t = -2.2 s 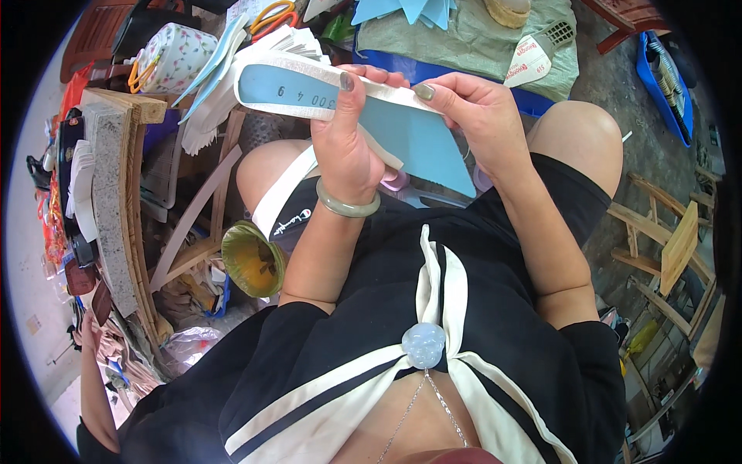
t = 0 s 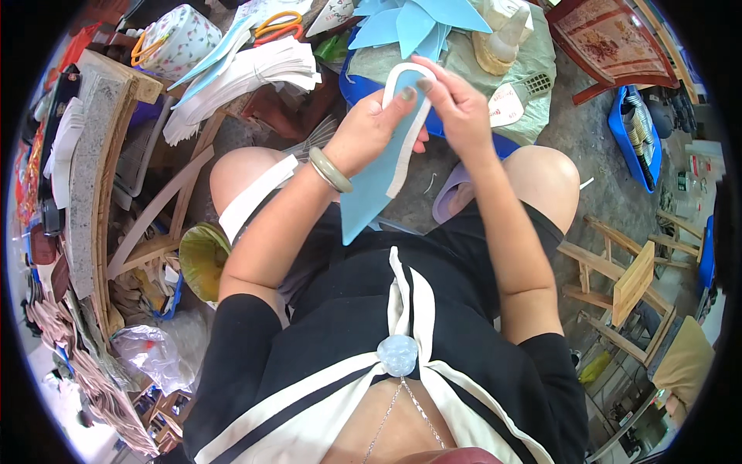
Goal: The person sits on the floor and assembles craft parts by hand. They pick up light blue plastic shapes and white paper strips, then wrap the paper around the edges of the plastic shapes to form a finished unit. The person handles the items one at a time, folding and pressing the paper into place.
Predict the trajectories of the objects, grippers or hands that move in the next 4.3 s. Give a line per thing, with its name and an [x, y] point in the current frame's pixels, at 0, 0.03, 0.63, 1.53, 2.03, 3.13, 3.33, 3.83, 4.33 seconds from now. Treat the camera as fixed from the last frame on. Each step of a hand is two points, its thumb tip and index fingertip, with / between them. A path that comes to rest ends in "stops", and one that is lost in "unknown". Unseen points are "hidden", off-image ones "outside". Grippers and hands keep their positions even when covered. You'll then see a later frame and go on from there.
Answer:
light blue insole with white wrapped edge: [386, 153] [390, 153] [369, 130] [405, 133] [430, 160] [441, 164] [437, 162] [212, 65] hidden
left hand: [408, 87]/[423, 114] [401, 79]/[422, 110] [387, 133]/[385, 99] [435, 125]/[403, 107] [414, 78]/[420, 98] [424, 132]/[443, 150] [414, 139]/[474, 177] [236, 38]/[203, 28] [244, 85]/[226, 72]
right hand: [418, 84]/[416, 59] [414, 88]/[418, 56] [400, 130]/[402, 87] [445, 77]/[433, 61] [438, 90]/[431, 70] [491, 72]/[453, 64] [506, 69]/[483, 71] [452, 70]/[436, 65] [381, 108]/[371, 104]

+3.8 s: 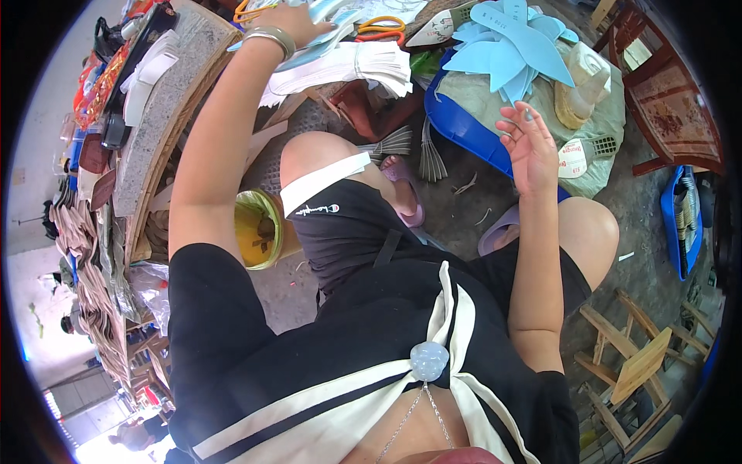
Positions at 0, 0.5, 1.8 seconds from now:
left hand: [337, 30]/[305, 11] [339, 76]/[322, 59] [283, 156]/[284, 137]
right hand: [530, 113]/[516, 104] [459, 131]/[451, 126] [425, 110]/[421, 108]

